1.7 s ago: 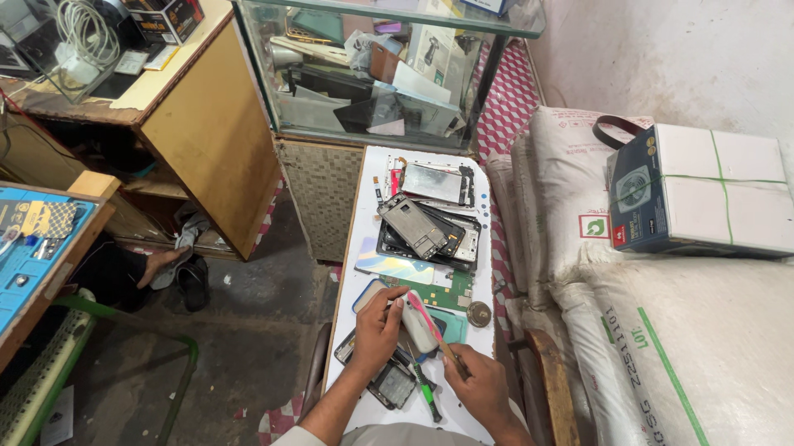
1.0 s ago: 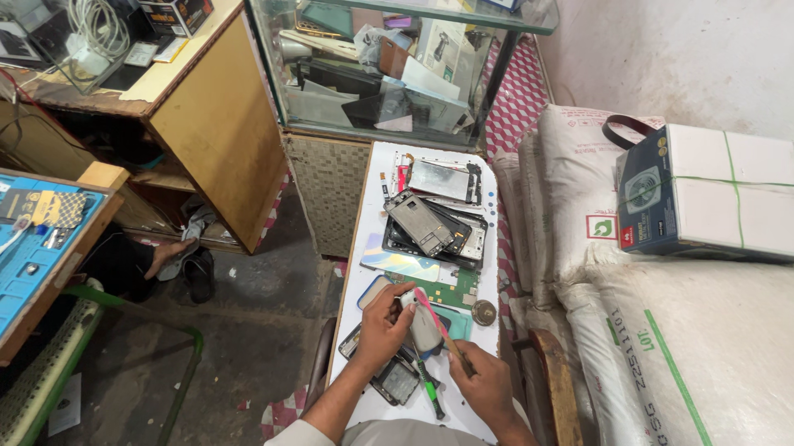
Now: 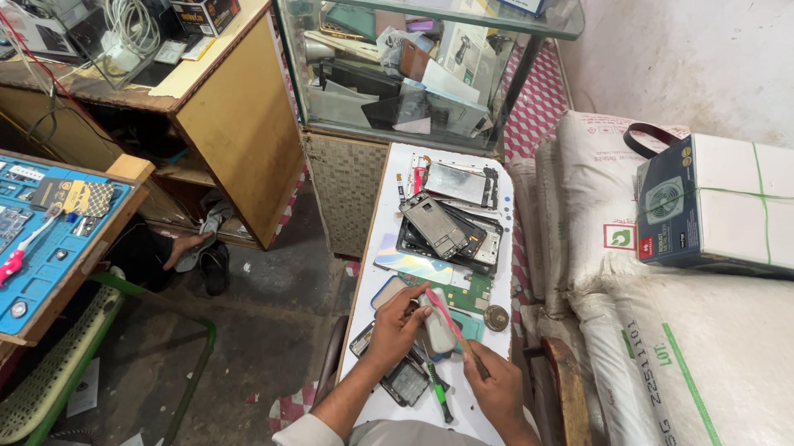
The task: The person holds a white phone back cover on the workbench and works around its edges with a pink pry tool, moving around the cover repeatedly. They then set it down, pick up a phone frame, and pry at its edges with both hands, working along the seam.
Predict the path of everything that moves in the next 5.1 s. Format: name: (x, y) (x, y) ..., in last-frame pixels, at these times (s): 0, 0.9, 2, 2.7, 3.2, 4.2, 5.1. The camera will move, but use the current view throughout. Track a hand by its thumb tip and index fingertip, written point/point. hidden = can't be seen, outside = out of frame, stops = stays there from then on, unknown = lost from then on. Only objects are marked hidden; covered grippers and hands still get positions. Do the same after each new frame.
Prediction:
left hand: (430, 310)/(429, 284) (429, 307)/(428, 286) (421, 311)/(412, 284) (424, 314)/(420, 292) (420, 311)/(417, 291) stops

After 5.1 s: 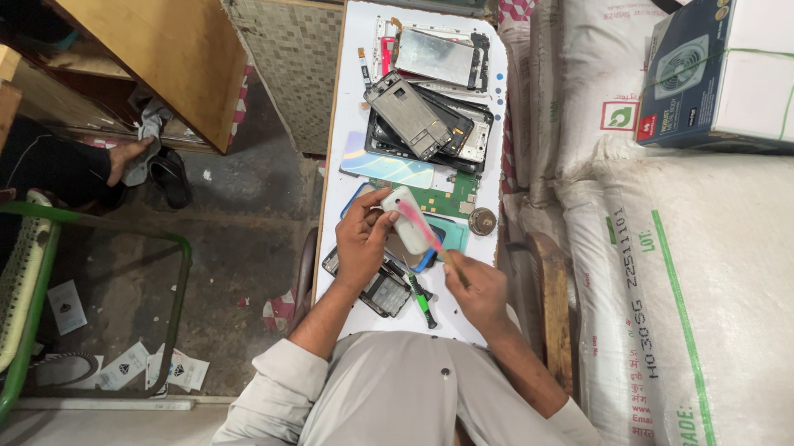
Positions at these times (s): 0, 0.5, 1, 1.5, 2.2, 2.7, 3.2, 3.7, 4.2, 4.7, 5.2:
white keypad phone: (407, 221) (413, 224) (415, 223) (421, 221) (407, 204) (408, 209) (405, 209) (409, 208) (415, 206) (403, 216) (412, 198)
left hand: (395, 214)/(387, 193) (402, 219)/(395, 196) (402, 219)/(398, 195) (406, 226)/(400, 197) (403, 221)/(395, 209) (409, 229)/(387, 223) (411, 230)/(390, 222) (412, 229)/(389, 221) (410, 226)/(391, 220) (393, 218)/(380, 185) (397, 216)/(383, 205)

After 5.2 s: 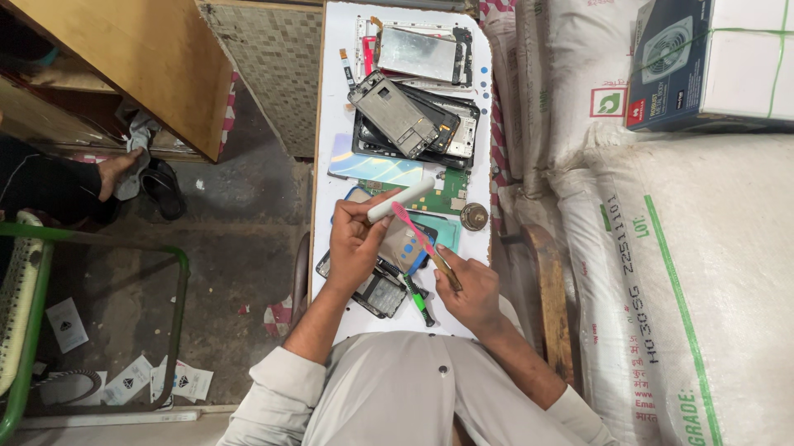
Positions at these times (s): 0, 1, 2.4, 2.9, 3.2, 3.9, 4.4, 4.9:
pink toothbrush: (427, 245) (423, 247) (444, 232) (431, 235) (426, 238) (443, 226) (436, 228) (423, 240)
left hand: (387, 218)/(372, 208) (398, 227)/(387, 196) (401, 227)/(393, 195) (394, 224)/(383, 189) (397, 226)/(386, 192) (383, 219)/(372, 186) (381, 215)/(370, 184) (388, 218)/(381, 188)
right hand: (437, 271)/(441, 248) (437, 266)/(437, 246) (450, 256)/(449, 238) (445, 257)/(445, 238) (442, 260)/(442, 240) (447, 256)/(449, 237) (446, 256)/(447, 236) (437, 261)/(437, 241)

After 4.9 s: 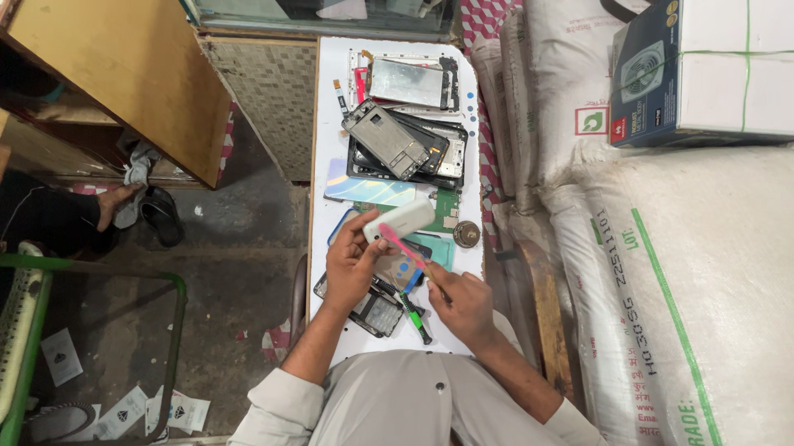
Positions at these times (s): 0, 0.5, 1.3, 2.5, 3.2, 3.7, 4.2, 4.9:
pink toothbrush: (418, 260) (439, 242) (416, 257) (415, 258) (420, 249) (418, 254) (443, 238) (435, 244)
left hand: (384, 240)/(376, 212) (386, 241)/(383, 216) (383, 237)/(378, 221) stops
right hand: (432, 281)/(432, 261) (442, 270)/(445, 251) (431, 276)/(433, 256) (430, 276)/(429, 256) (433, 272)/(435, 251) (431, 276)/(432, 255) (444, 268)/(449, 248) (436, 274)/(439, 255)

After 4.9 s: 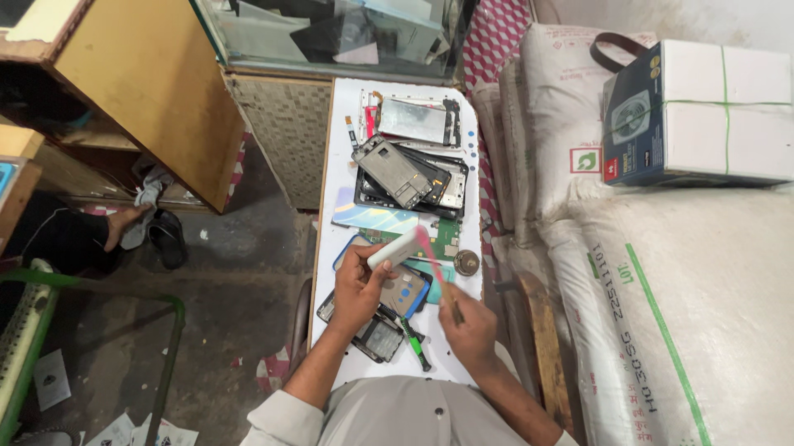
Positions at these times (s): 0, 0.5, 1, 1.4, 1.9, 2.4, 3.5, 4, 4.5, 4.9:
white keypad phone: (396, 249) (395, 246) (399, 251) (417, 260) (411, 260) stops
pink toothbrush: (439, 273) (437, 270) (435, 260) (434, 262) (432, 261) (460, 251) (471, 251) stops
left hand: (387, 261)/(381, 250) (389, 256)/(384, 245) (400, 262)/(392, 246) (408, 277)/(403, 255) (387, 277)/(379, 264) (357, 277)/(343, 260) (328, 261)/(313, 255) stops
right hand: (439, 301)/(443, 283) (437, 296)/(441, 279) (437, 286)/(444, 269) (437, 286)/(443, 269) (436, 286)/(441, 269) (449, 271)/(455, 255) (468, 271)/(474, 261) (467, 269)/(472, 259) (468, 270)/(474, 260) (470, 277)/(475, 267)

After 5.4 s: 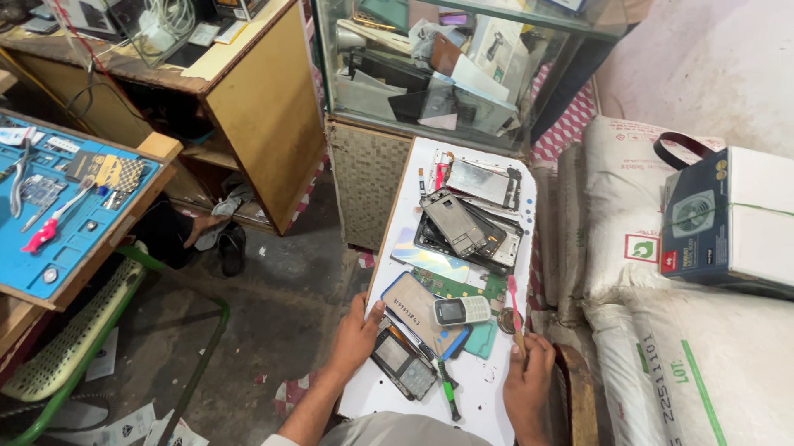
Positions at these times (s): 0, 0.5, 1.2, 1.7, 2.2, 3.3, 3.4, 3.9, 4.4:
pink toothbrush: (516, 318) (516, 319) (516, 320) (518, 321) (526, 324) (465, 369) stops
left hand: (381, 299)/(373, 294) (380, 301)/(372, 295) (380, 301)/(372, 295) (377, 302)/(368, 295) (376, 298)/(375, 300) (400, 220)/(407, 228) (400, 219)/(406, 229) (392, 229)/(401, 241) (363, 319)/(362, 301)
right hand: (514, 346)/(519, 337) (515, 347)/(517, 338) (516, 347)/(518, 339) (517, 349)/(521, 341) (520, 349)/(523, 342) (486, 390)/(489, 371) (488, 388)/(490, 371) (490, 345)/(489, 331) (454, 295)/(455, 280)

